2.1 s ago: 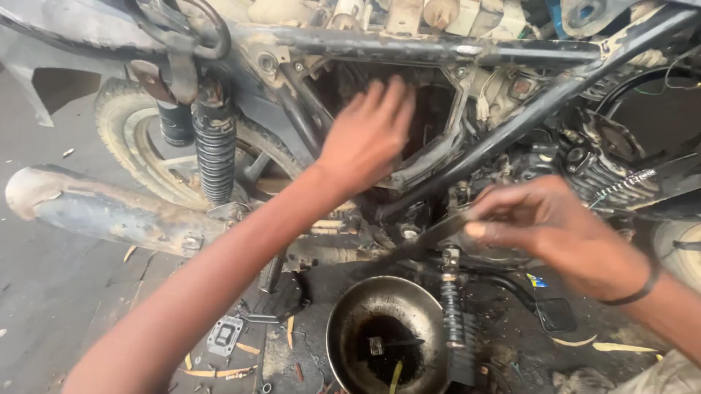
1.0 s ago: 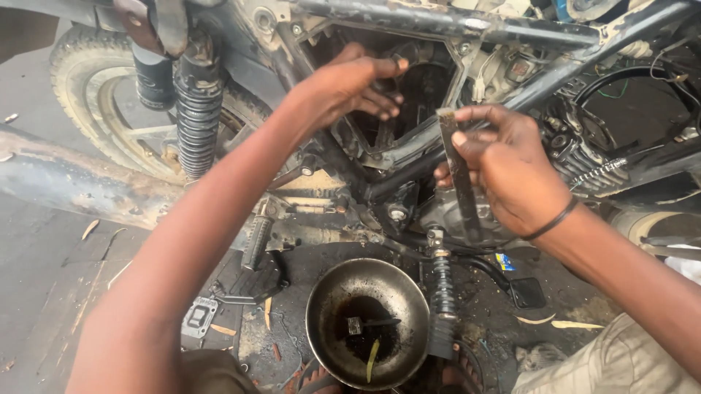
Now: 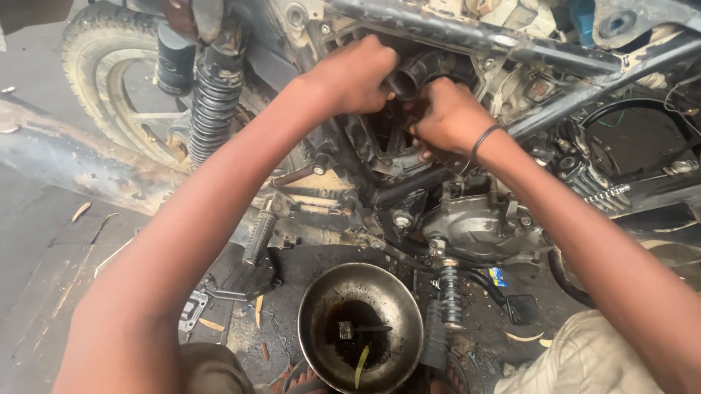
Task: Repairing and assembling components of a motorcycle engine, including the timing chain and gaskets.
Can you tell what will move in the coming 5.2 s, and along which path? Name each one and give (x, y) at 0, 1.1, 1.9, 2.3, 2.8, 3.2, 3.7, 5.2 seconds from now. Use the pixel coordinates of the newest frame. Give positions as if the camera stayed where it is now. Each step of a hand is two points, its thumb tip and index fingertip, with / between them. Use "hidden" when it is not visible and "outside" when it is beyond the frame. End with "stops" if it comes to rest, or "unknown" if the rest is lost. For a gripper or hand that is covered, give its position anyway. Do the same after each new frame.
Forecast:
flat metal scraper blade: (458, 164) (398, 159) (437, 173) (584, 190) (659, 211) outside outside (596, 169)
left hand: (384, 98)/(382, 76) (319, 52)/(323, 36) (331, 53)/(330, 39) (402, 120)/(425, 81) (409, 104)/(402, 86) (396, 83)/(401, 50) (401, 94)/(394, 92) (396, 90)/(379, 81)
right hand: (416, 125)/(409, 113) (378, 116)/(379, 112) (430, 167)/(409, 135) (591, 213)/(571, 194) (647, 208)/(666, 194) outside outside (606, 184)/(608, 172)

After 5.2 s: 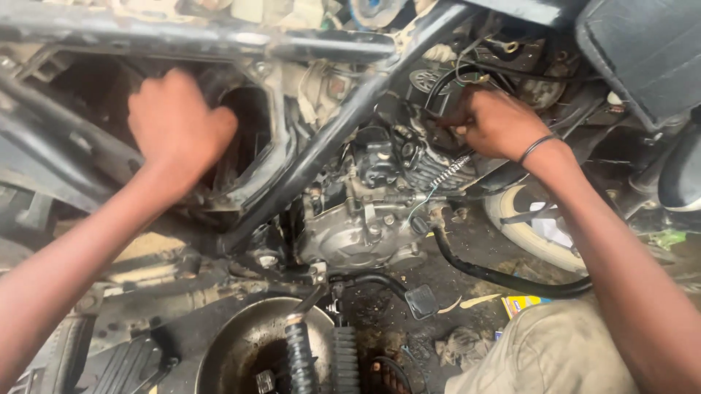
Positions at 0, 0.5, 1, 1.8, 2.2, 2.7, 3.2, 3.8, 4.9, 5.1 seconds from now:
flat metal scraper blade: (447, 118) (450, 119) (459, 129) (467, 121) (478, 125) (478, 124) (458, 133) (462, 137) (456, 135) (480, 125)
left hand: (213, 112)/(188, 108) (270, 136)/(254, 103) (288, 144)/(273, 97) (288, 147)/(272, 100) (294, 146)/(278, 103) (296, 144)/(277, 108) (295, 147)/(276, 112) (294, 147)/(275, 111) (359, 135)/(352, 145) (422, 168)/(431, 146)
right hand: (459, 130)/(457, 118) (462, 133)/(439, 119) (467, 134)/(467, 120) (472, 130)/(467, 113) (463, 129)/(475, 120) (460, 135)/(462, 125) (449, 167)/(449, 137) (451, 167)/(442, 134) (458, 149)/(445, 116) (478, 130)/(466, 117)

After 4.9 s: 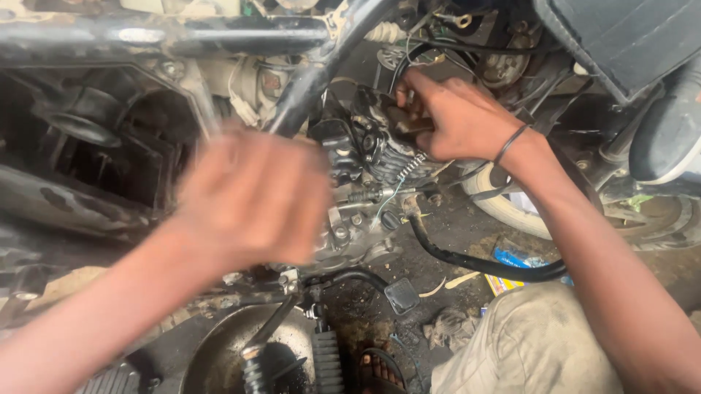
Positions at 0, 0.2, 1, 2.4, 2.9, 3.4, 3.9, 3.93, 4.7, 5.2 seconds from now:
flat metal scraper blade: (414, 126) (440, 112) hidden hidden (536, 73) (537, 73) (538, 75) (538, 75) (539, 71) (542, 79)
timing chain with wire tie: (411, 167) (411, 167) (417, 167) (488, 124) (467, 123) stops
cylinder head gasket: (400, 120) (400, 120) (420, 116) hidden hidden (449, 107) (457, 99) (457, 99) (456, 90) (467, 92)
left hand: (286, 141)/(281, 152) (376, 166)/(383, 142) (406, 140)/(415, 136) (484, 108)/(483, 96) (428, 167)/(431, 123) (423, 158)/(428, 128) (437, 141)/(427, 124) (437, 140)/(430, 123) (466, 87)/(460, 64) (452, 72)/(459, 75)
right hand: (418, 141)/(401, 105) (438, 118)/(425, 105) (450, 182)/(422, 164) (493, 113)/(502, 97) (482, 98)/(498, 84) (479, 100)/(499, 84) (479, 99)/(499, 84) (479, 99)/(500, 84) (479, 100)/(501, 81) (485, 100)/(503, 86)

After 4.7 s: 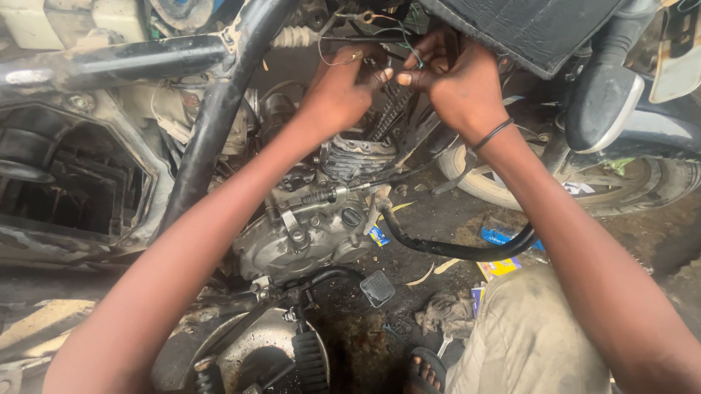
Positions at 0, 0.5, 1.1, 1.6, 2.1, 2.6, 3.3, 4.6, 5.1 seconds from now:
flat metal scraper blade: (451, 47) (457, 55) (464, 56) (463, 56) (464, 54) (462, 54) (465, 54) (470, 53) (472, 56)
timing chain with wire tie: (391, 112) (392, 113) (393, 113) (394, 109) (393, 110) (394, 106) (399, 103) (409, 99) (415, 100)
cylinder head gasket: (380, 79) (392, 79) (387, 77) (376, 95) (369, 83) (369, 92) (377, 94) hidden hidden
left hand: (387, 74)/(379, 51) (371, 61)/(380, 63) (388, 97)/(403, 48) (360, 61)/(378, 70) (349, 86)/(359, 50) (358, 85)/(363, 75) (364, 92)/(350, 91) (402, 85)/(412, 60) (414, 108)/(424, 80)
right hand: (399, 86)/(416, 63) (406, 85)/(421, 68) (413, 80)/(425, 61) (412, 81)/(424, 61) (410, 81)/(424, 59) (411, 81)/(425, 59) (413, 81)/(427, 60) (417, 79)/(429, 62) (419, 83)/(434, 63)

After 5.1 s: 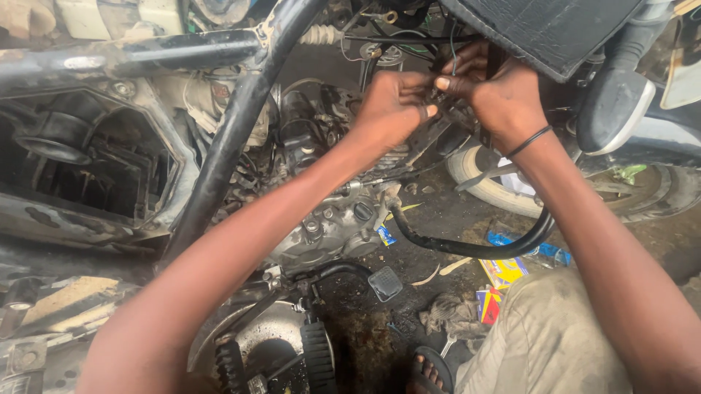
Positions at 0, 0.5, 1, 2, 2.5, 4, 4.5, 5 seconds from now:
flat metal scraper blade: (494, 62) (501, 112) (471, 136) (494, 221) (489, 243) (191, 120) (39, 32) outside
timing chain with wire tie: (435, 103) (446, 91) (448, 92) hidden hidden hidden hidden hidden
cylinder head gasket: hidden (472, 107) (474, 138) (477, 205) (462, 223) hidden hidden outside
left hand: (434, 111)/(445, 84) (436, 103)/(445, 80) (438, 104)/(447, 49) (436, 163)/(448, 162) (421, 178)/(428, 176) unknown
right hand: (439, 86)/(456, 68) (458, 127)/(478, 93) (471, 133)/(478, 119) (496, 246)/(505, 242) (489, 258)/(498, 252) (140, 20)/(123, 0) outside outside

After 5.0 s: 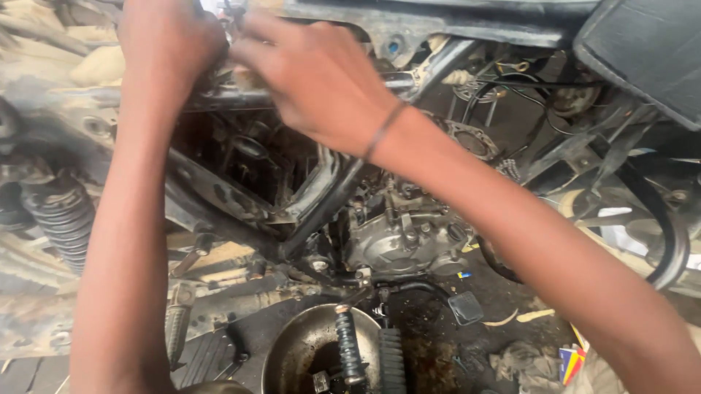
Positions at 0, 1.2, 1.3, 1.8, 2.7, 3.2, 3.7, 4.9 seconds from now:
flat metal scraper blade: (250, 79) (509, 128) (512, 123) (543, 126) (520, 146) (517, 147) (514, 150) (510, 147)
cylinder head gasket: (225, 15) hidden hidden (241, 62) stops
left hand: (191, 15)/(190, 13) (343, 53)/(338, 55) (401, 80)/(393, 80) (478, 172)/(478, 145) (484, 176)/(475, 143) (484, 175)/(475, 146) (483, 177)/(475, 149) (484, 177)/(480, 147)
right hand: (262, 73)/(245, 53) (524, 137)/(527, 126) (531, 135)/(524, 125) (556, 119)/(569, 119) (541, 144)/(521, 132) (532, 147)/(509, 144) (518, 152)/(512, 149) (520, 150)/(509, 148)

